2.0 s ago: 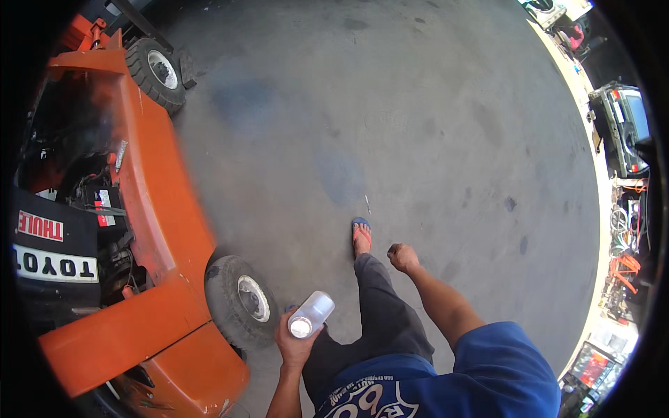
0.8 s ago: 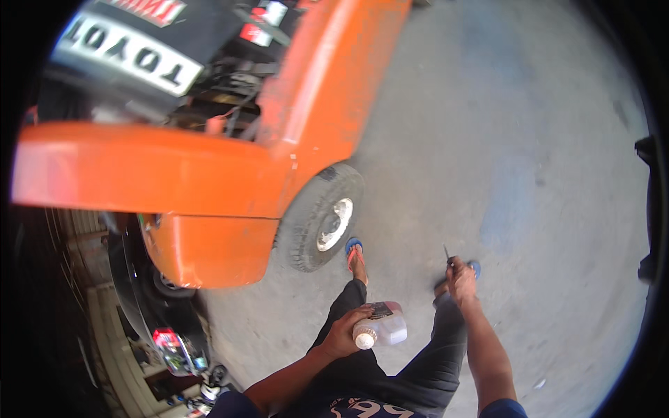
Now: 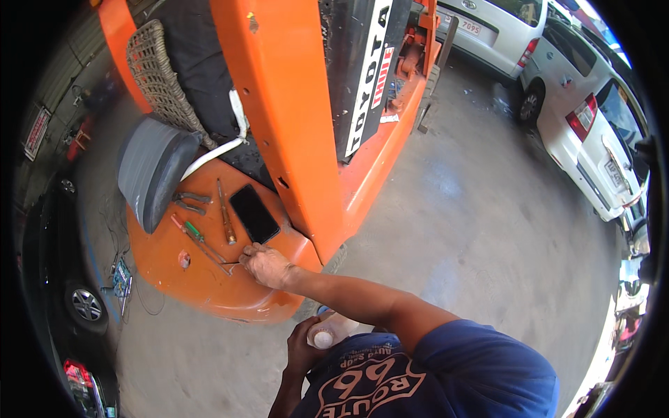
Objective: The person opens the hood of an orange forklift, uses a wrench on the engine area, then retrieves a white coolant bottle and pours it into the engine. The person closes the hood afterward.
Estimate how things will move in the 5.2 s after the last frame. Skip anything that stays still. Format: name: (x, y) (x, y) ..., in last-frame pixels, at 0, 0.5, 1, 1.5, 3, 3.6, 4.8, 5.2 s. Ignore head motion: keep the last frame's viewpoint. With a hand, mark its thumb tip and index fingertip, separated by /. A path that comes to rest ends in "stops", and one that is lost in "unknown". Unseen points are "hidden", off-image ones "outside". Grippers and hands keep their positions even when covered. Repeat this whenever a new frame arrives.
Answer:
white plastic bottle with black label: (332, 330) (423, 224) (447, 139) (370, 57) (313, 67) (292, 105) (291, 107) (289, 102)
small thin metal tool: (231, 263) (277, 239) hidden hidden hidden hidden hidden hidden
left hand: (336, 343)/(317, 319) (428, 240)/(412, 220) (454, 151)/(440, 138) (403, 131)/(389, 128) (305, 88)/(312, 87) (293, 104)/(291, 112) (298, 101)/(290, 117) (300, 95)/(289, 115)
right hand: (254, 271)/(246, 261) (451, 235)/(442, 207) (460, 152)/(450, 132) (386, 66)/(375, 51) (319, 65)/(304, 57) (336, 70)/(321, 63) (352, 78)/(342, 76) (351, 78)/(341, 75)

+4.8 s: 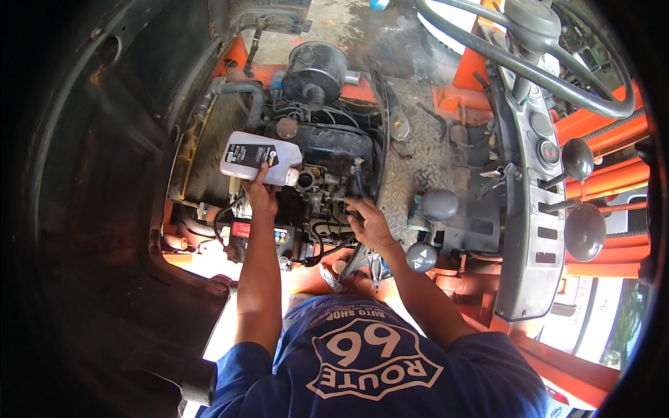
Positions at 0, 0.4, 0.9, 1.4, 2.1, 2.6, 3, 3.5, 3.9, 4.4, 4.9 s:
white plastic bottle with black label: (260, 159) (263, 153) (261, 153) (261, 152) (260, 153) (260, 153) (261, 163) (262, 192) (370, 322) (424, 308) (406, 211)
left hand: (265, 164)/(254, 163) (270, 162)/(250, 162) (269, 161)/(250, 162) (269, 161)/(246, 161) (270, 162)/(246, 161) (269, 161)/(246, 162) (259, 166)/(260, 167) (239, 200)/(258, 194) (327, 296)/(334, 293) (366, 286)/(358, 272) (369, 256)/(368, 240)

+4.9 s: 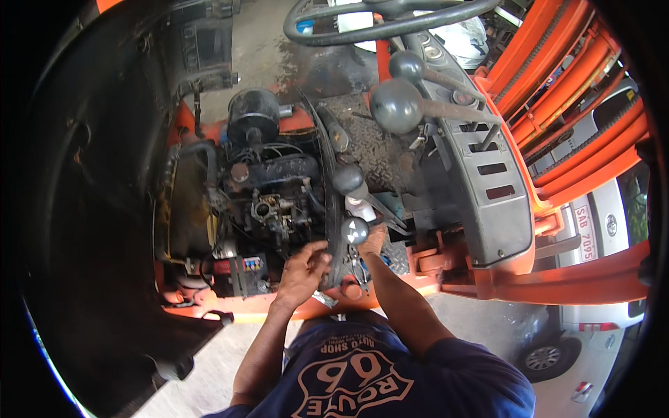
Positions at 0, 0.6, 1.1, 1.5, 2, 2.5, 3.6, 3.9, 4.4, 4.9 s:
left hand: (328, 255)/(326, 242) (417, 132)/(415, 122) (426, 140)/(427, 134) (439, 133)/(427, 146) (437, 129)/(436, 138) (436, 124)/(435, 139) (438, 134)/(436, 137) (438, 134)/(435, 136) (439, 133)/(437, 138) (439, 132)/(432, 141)
right hand: (351, 223)/(365, 214) (361, 236)/(376, 222) (423, 330)/(431, 321) (424, 333)/(427, 327) (425, 345)/(429, 342) (425, 345)/(428, 340) (426, 347)/(430, 344) (426, 348)/(431, 343) (426, 346)/(429, 342) (426, 352)/(429, 348)

